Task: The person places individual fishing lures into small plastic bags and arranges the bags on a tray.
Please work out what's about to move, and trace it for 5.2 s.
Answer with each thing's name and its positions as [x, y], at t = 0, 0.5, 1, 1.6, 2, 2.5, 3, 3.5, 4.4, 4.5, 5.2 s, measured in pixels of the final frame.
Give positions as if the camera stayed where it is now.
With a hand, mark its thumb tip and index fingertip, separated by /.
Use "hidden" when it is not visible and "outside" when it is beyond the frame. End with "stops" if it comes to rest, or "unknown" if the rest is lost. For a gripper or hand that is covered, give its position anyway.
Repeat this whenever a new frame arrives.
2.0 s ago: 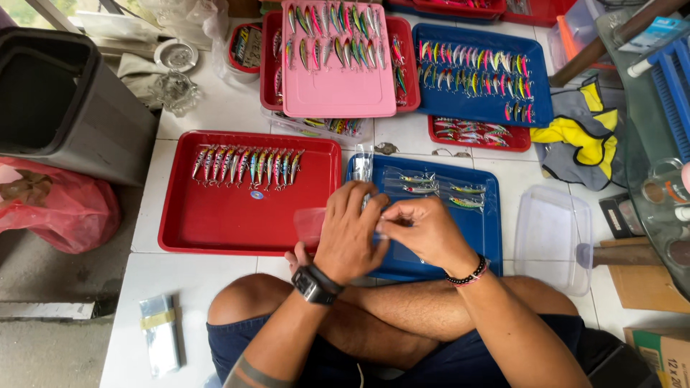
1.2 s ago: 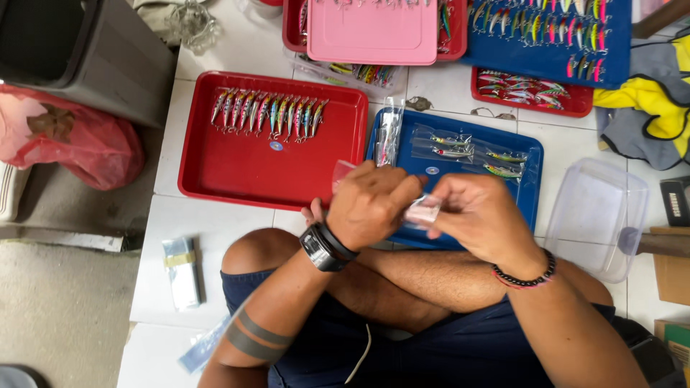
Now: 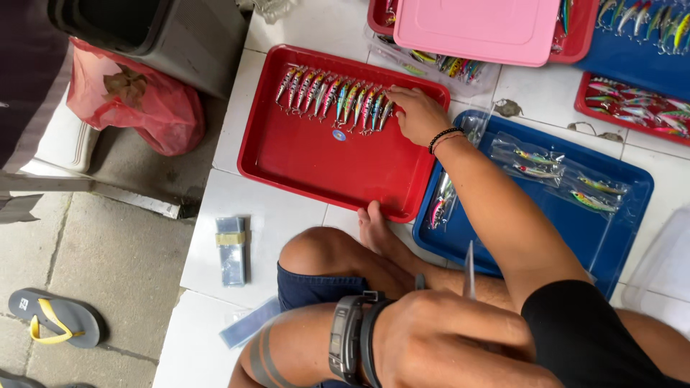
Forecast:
black, silver and yellow fishing lure: [385, 114] [389, 143] [427, 171] [661, 317] outside outside outside outside outside [679, 370] [671, 305]
small clear plastic bag: [469, 272] [415, 287] [381, 226] [493, 268] [553, 301] [603, 320] [634, 314] [633, 349] [626, 373] [625, 372] outside
left hand: [610, 234]/[604, 275] outside/[493, 383] [410, 208]/[379, 219] [520, 250]/[461, 259] [587, 281]/[511, 285] [640, 302]/[554, 304] [634, 303]/[600, 294] outside/[680, 300] outside outside outside
right hand: [391, 109]/[384, 104] [402, 121]/[395, 126] [453, 162]/[449, 151] outside outside outside outside outside outside outside outside

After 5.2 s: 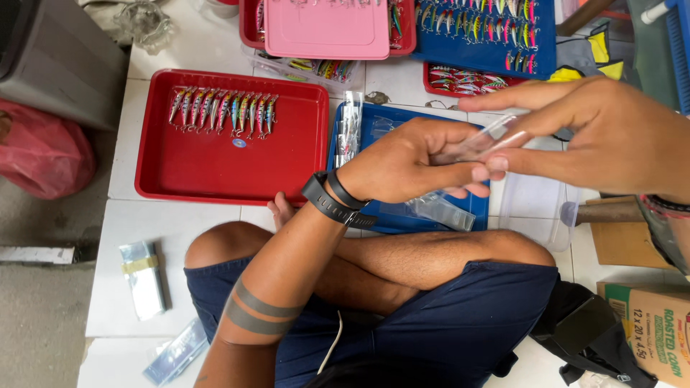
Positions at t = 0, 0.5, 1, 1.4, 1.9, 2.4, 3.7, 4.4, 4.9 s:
black, silver and yellow fishing lure: [453, 160] [453, 150] [412, 157] [406, 160] [410, 156] stops
small clear plastic bag: [469, 151] [466, 134] [415, 155] [408, 158] stops
small clear plastic bag: [404, 205] [404, 205] [404, 205] [404, 205] [404, 205] [404, 205] [367, 111] [360, 118] [348, 119]
left hand: [484, 180]/[504, 160] [469, 135]/[477, 125] [396, 150]/[392, 148] [386, 154]/[374, 149] [390, 183]/[389, 169] [386, 195]/[388, 181] [384, 144]/[382, 127] [380, 153]/[378, 134] [379, 159]/[376, 139]
right hand: [496, 162]/[479, 157] [465, 114]/[466, 118] [420, 168]/[418, 156] [411, 167]/[426, 153] [434, 215]/[442, 202] [451, 204]/[447, 202] [382, 150]/[393, 131] [387, 163]/[389, 145] [388, 162]/[386, 152]

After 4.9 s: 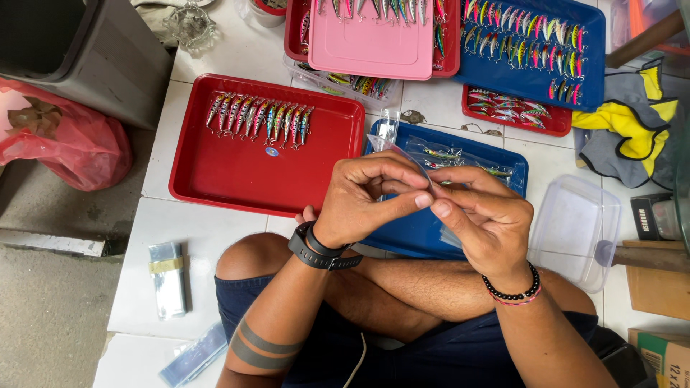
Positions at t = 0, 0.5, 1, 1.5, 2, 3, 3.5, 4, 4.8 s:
blue striped fishing lure: [304, 126] [304, 126] [304, 126] [304, 126] [304, 126] [304, 126] [318, 162] [466, 177] [577, 226]
small clear plastic bag: [401, 157] [411, 162] [404, 164] [421, 214] [429, 207] [256, 166] [272, 179] [372, 196] [481, 247]
left hand: [430, 201]/[428, 179] [430, 198]/[428, 182] [418, 192]/[412, 196] [433, 196]/[426, 192] [423, 193]/[419, 198] [274, 167]/[261, 173] [292, 184]/[274, 179] [390, 214]/[347, 208] [494, 275]/[452, 234]
right hand: [436, 202]/[435, 191] [438, 202]/[435, 194] [423, 194]/[419, 189] [428, 212]/[427, 205] [431, 205]/[440, 201] [316, 124]/[308, 118] [335, 155]/[332, 153] [501, 170]/[519, 162] [637, 242]/[656, 212]

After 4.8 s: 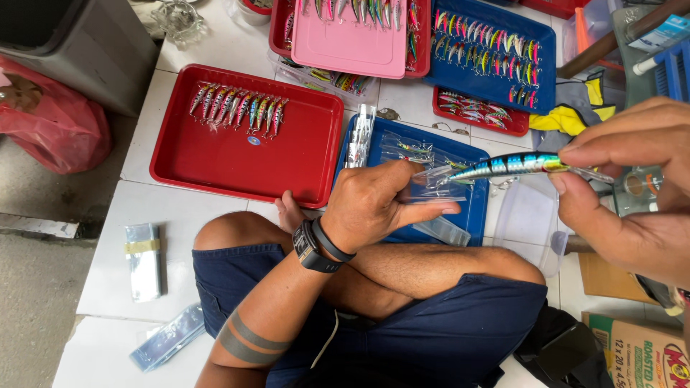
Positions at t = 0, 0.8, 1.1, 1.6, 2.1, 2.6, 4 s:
blue striped fishing lure: [510, 165] [492, 164] [485, 183] [482, 184] [473, 209] [480, 203] [444, 158]
small clear plastic bag: [434, 184] [453, 184] [461, 190] [458, 216] [474, 208] [472, 210] [446, 152]
left hand: [449, 216]/[414, 184] [468, 217]/[459, 163] [460, 221]/[462, 186] [481, 240]/[494, 211] [480, 246]/[483, 209] [508, 233]/[507, 215] [462, 128]/[468, 129]
right hand: [556, 178]/[568, 151] [525, 174]/[560, 164] [520, 188]/[547, 184] [547, 162]/[543, 157] [542, 208]/[543, 196] [544, 196]/[512, 190] [468, 127]/[467, 108]

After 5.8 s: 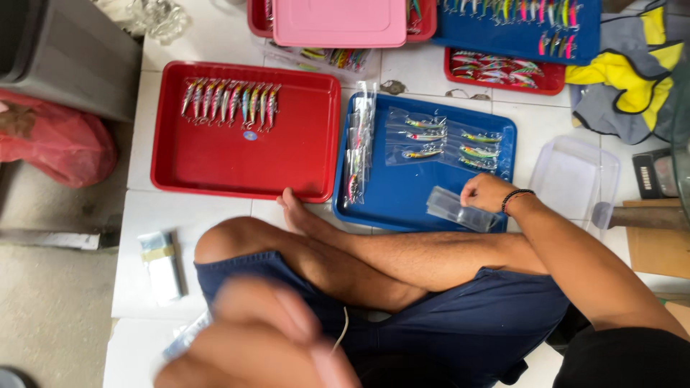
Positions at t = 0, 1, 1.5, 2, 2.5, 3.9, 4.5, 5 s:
small clear plastic bag: [455, 206] [433, 184] [425, 164] [368, 114] [362, 114] [290, 162] [309, 172] [307, 168]
left hand: [299, 288]/[304, 360] [415, 184]/[412, 184] [422, 165]/[422, 160] [353, 148]/[354, 136] [353, 154]/[350, 146] [317, 163]/[318, 162] [292, 172]/[293, 165] [298, 175]/[286, 165]
right hand: [466, 200]/[463, 207] [453, 180]/[447, 179] [435, 164]/[427, 162] [354, 159]/[361, 142] [361, 153]/[359, 151] [335, 167]/[339, 165] [315, 174]/[329, 175] [303, 169]/[322, 168]

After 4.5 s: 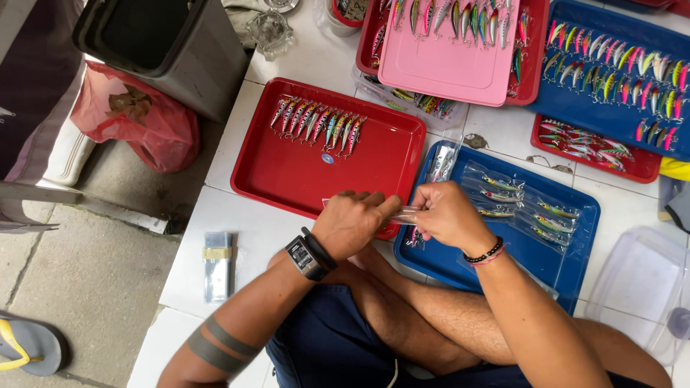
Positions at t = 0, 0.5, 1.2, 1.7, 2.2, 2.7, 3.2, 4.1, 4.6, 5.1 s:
pink fishing lure with black spots: [354, 136] [354, 136] [354, 136] [377, 168] [573, 260] [689, 358] outside [683, 370] outside outside
small clear plastic bag: [399, 214] [401, 211] [329, 165] [328, 173] [451, 235] [555, 319] [623, 352] [642, 367] [645, 376] [664, 365]
left hand: [387, 213]/[389, 206] [397, 219]/[385, 206] [338, 174]/[328, 169] [346, 183]/[331, 171] [467, 264]/[438, 224] [578, 370]/[546, 296] outside/[604, 328] outside/[653, 357] outside/[631, 365] outside/[658, 372]
right hand: [404, 217]/[417, 221] [397, 211]/[415, 215] [362, 134]/[353, 125] [392, 168]/[390, 163] [613, 253]/[645, 248] outside outside outside outside outside/[675, 366]

